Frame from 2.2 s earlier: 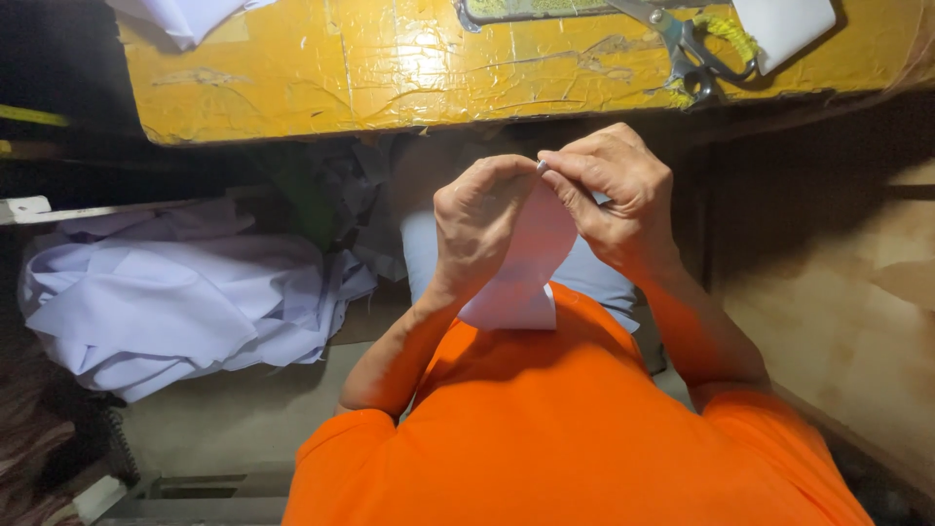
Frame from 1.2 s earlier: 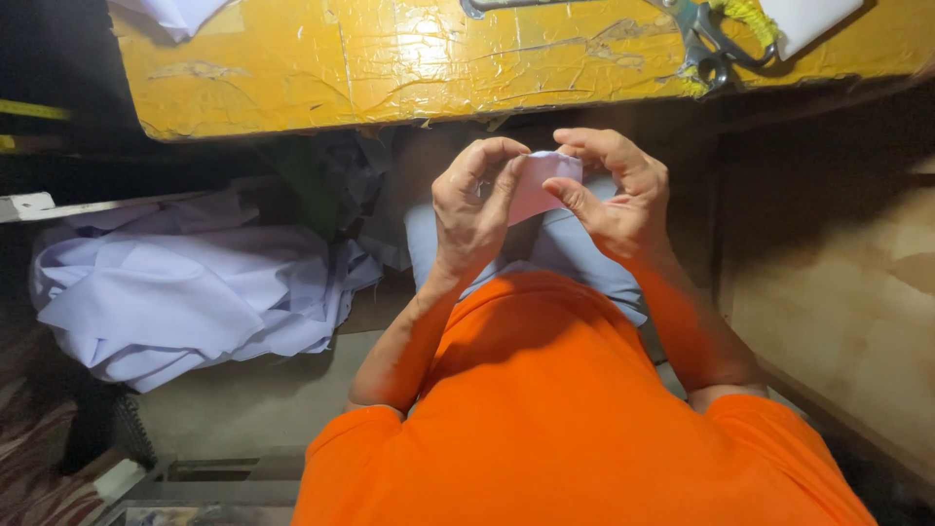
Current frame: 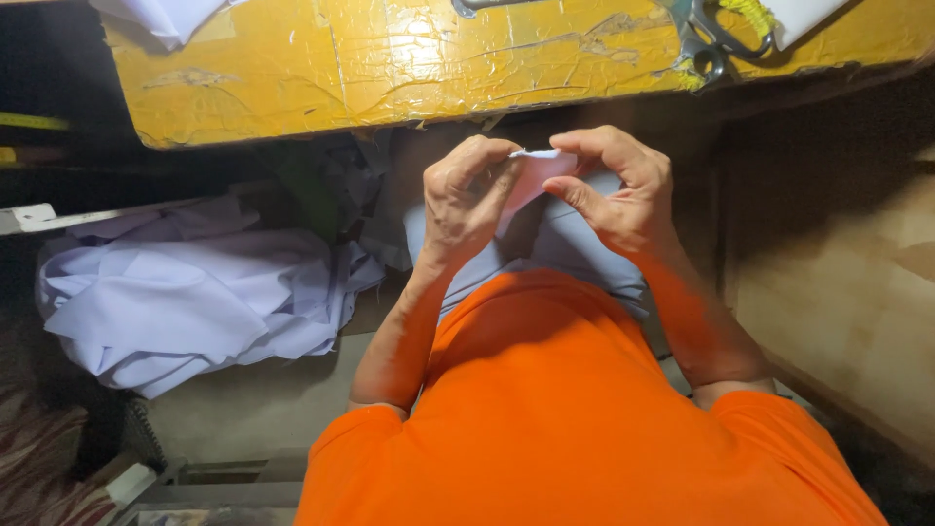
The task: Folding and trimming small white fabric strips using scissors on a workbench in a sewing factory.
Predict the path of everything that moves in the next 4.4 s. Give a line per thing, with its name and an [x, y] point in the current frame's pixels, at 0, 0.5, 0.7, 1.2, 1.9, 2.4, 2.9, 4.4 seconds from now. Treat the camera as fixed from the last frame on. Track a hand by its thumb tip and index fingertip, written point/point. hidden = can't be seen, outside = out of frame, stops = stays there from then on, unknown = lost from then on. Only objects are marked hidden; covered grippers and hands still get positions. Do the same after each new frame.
sewn white fabric strip: [532, 181] [533, 187] [538, 189] [537, 195] [530, 197] [530, 133] [543, 147] [584, 114]
left hand: [519, 157]/[521, 156] [525, 161]/[531, 162] [531, 162]/[535, 163] [531, 162]/[535, 158] [520, 151]/[523, 157] [507, 46]/[509, 63] [517, 27]/[533, 38] [537, 93]/[567, 59]
right hand: [545, 180]/[553, 147] [556, 168]/[554, 169] [560, 166]/[560, 179] [553, 161]/[548, 170] [557, 163]/[556, 175] [577, 155]/[556, 122] [571, 122]/[588, 49] [595, 78]/[596, 72]

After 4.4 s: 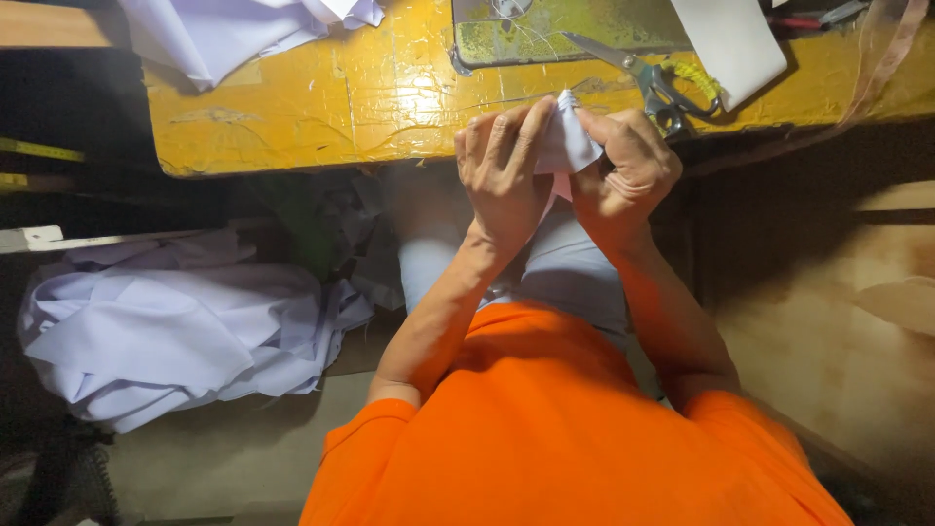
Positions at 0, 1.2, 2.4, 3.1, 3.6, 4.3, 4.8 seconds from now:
sewn white fabric strip: [564, 146] [539, 199] [538, 193] [549, 187] [545, 185] [532, 182] [542, 170]
left hand: [524, 129]/[549, 101] [527, 153]/[519, 164] [529, 179]/[542, 162] [553, 186]/[563, 172] [549, 192]/[559, 185] [485, 120]/[491, 120] [522, 145]/[532, 141]
right hand: [573, 116]/[573, 111] [551, 141]/[543, 155] [550, 135]/[552, 163] [567, 140]/[579, 173] [554, 147]/[560, 175] [553, 137]/[558, 159] [558, 141]/[571, 75]

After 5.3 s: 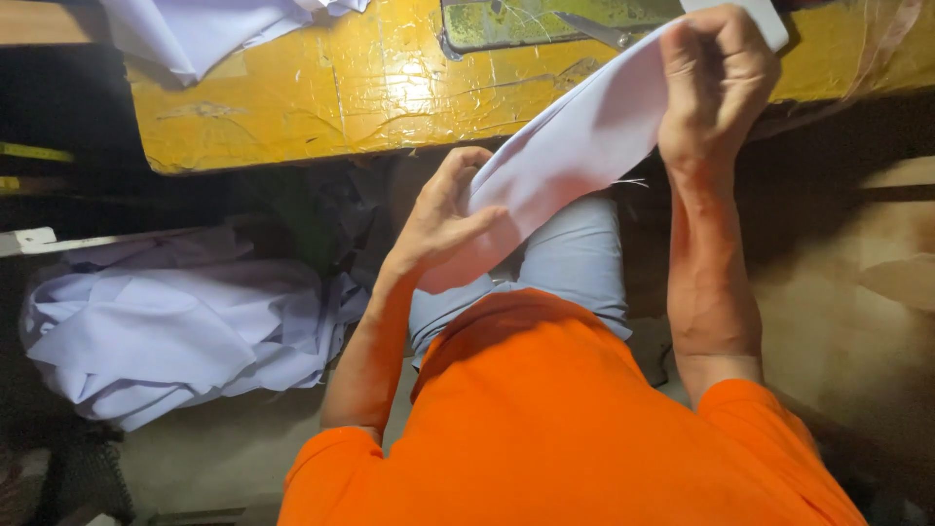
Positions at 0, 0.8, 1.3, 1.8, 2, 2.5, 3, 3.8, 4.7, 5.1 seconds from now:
sewn white fabric strip: [562, 153] [503, 240] [502, 214] [494, 209] [495, 207] [502, 200] [542, 212] [514, 142] [524, 136] [527, 141]
scissors with yellow-wrapped handle: [614, 35] [614, 35] [614, 35] [614, 35] [614, 35] [614, 35] [614, 35] [605, 21] [572, 142] [577, 157]
left hand: [505, 208]/[492, 163] [495, 206]/[496, 189] [494, 175]/[498, 165] [493, 164]/[497, 159] [493, 160]/[498, 159] [511, 163]/[514, 157] [555, 147]/[563, 144] [497, 41]/[510, 41] [510, 76]/[522, 56] [519, 83]/[528, 67]
right hand: [676, 26]/[678, 53] [503, 173]/[519, 188] [517, 172]/[515, 182] [505, 170]/[501, 173] [504, 168]/[500, 166] [513, 164]/[518, 164] [576, 166]/[573, 171] [596, 39]/[621, 32] [578, 134]/[571, 133] [570, 131]/[579, 149]

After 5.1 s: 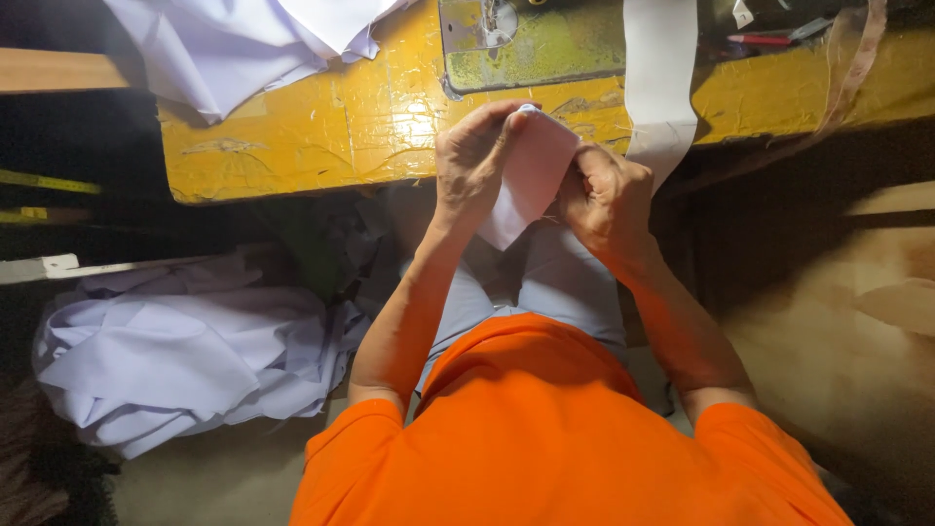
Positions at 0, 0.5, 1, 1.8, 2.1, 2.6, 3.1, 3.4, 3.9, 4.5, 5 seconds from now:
sewn white fabric strip: [530, 172] [528, 179] [532, 180] [529, 190] [531, 205] [529, 217] [531, 218] [535, 232] [531, 226] [524, 228] [523, 238]
scissors with yellow-wrapped handle: [577, 187] [573, 176] [583, 202] [556, 243] [548, 246] [552, 255] [550, 258] hidden hidden hidden hidden
left hand: [522, 121]/[530, 107] [471, 99]/[489, 89] [525, 136]/[534, 124] [522, 149]/[530, 137] [533, 155]/[536, 148] [522, 157]/[530, 152] [519, 166]/[531, 156] [526, 173]/[535, 167] [512, 182]/[521, 157] [510, 185]/[508, 161] [476, 189]/[503, 171]
right hand: [570, 164]/[579, 179] [562, 175]/[572, 182] [568, 175]/[570, 187] [561, 184]/[550, 195] [562, 182]/[548, 196] [564, 182]/[548, 197] [559, 187]/[541, 202] [565, 191]/[555, 219] [562, 190]/[549, 204] [550, 197]/[536, 211] [530, 200]/[527, 215]

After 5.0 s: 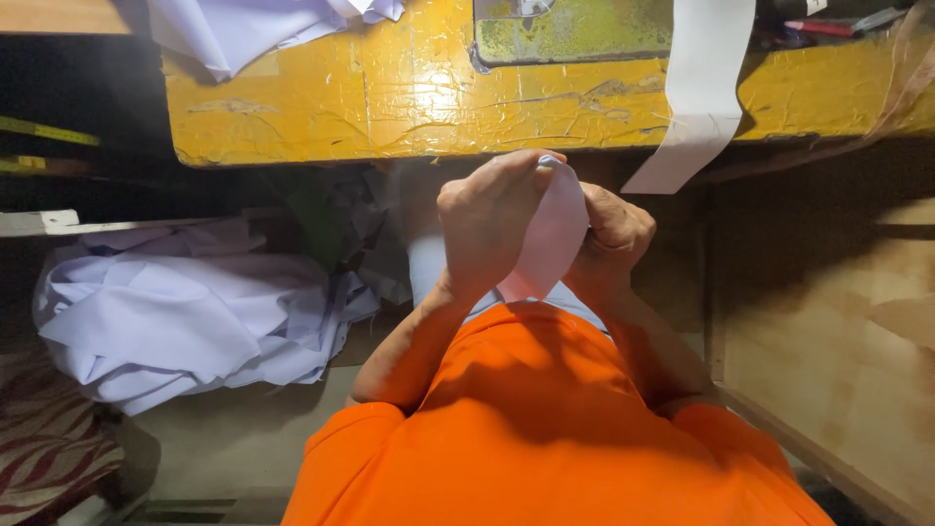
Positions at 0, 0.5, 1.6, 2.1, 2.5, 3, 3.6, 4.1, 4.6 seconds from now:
sewn white fabric strip: [551, 231] [546, 227] [509, 183] [539, 193] [593, 130] [585, 160] [508, 210] [528, 255] [508, 214]
scissors with yellow-wrapped handle: hidden hidden [646, 129] [698, 59] [698, 59] [698, 59] [698, 59] [698, 59] [679, 39]
left hand: [506, 175]/[538, 157] [537, 167]/[534, 152] [491, 139]/[499, 108] [536, 136]/[514, 115] [470, 228]/[469, 188] [421, 151]/[415, 154] [498, 148]/[496, 139] [490, 184]/[538, 169] [503, 194]/[498, 167]
right hand: [560, 190]/[556, 205] [564, 180]/[557, 195] [615, 103]/[642, 112] [536, 116]/[546, 122] outside/[749, 36] [805, 165]/[806, 165] [507, 166]/[513, 175] [525, 178]/[505, 170] [636, 48]/[661, 34]

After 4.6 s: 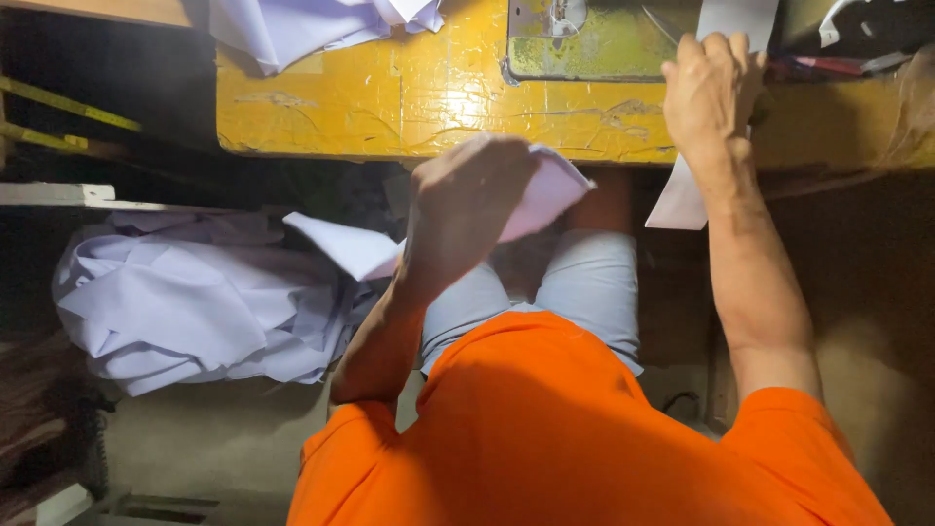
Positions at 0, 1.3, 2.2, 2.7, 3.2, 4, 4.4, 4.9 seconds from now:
sewn white fabric strip: [533, 197] [480, 161] [513, 166] [529, 162] [530, 179] [537, 171] [539, 178] [542, 185]
scissors with yellow-wrapped handle: [701, 61] [594, 141] [560, 159] [561, 219] [549, 237] hidden hidden [552, 238]
left hand: [530, 178]/[528, 150] [475, 76]/[493, 81] [514, 114]/[526, 114] [519, 137]/[531, 130] [536, 147]/[546, 138] [531, 139]/[541, 130] [528, 140]/[539, 136] [530, 152]/[535, 144]
right hand: [660, 68]/[684, 56] [585, 143]/[596, 142] [548, 161]/[565, 172] [549, 165]/[566, 178] [546, 170]/[558, 189] [563, 170]/[572, 189] [562, 176]/[572, 200] [566, 179]/[571, 203]

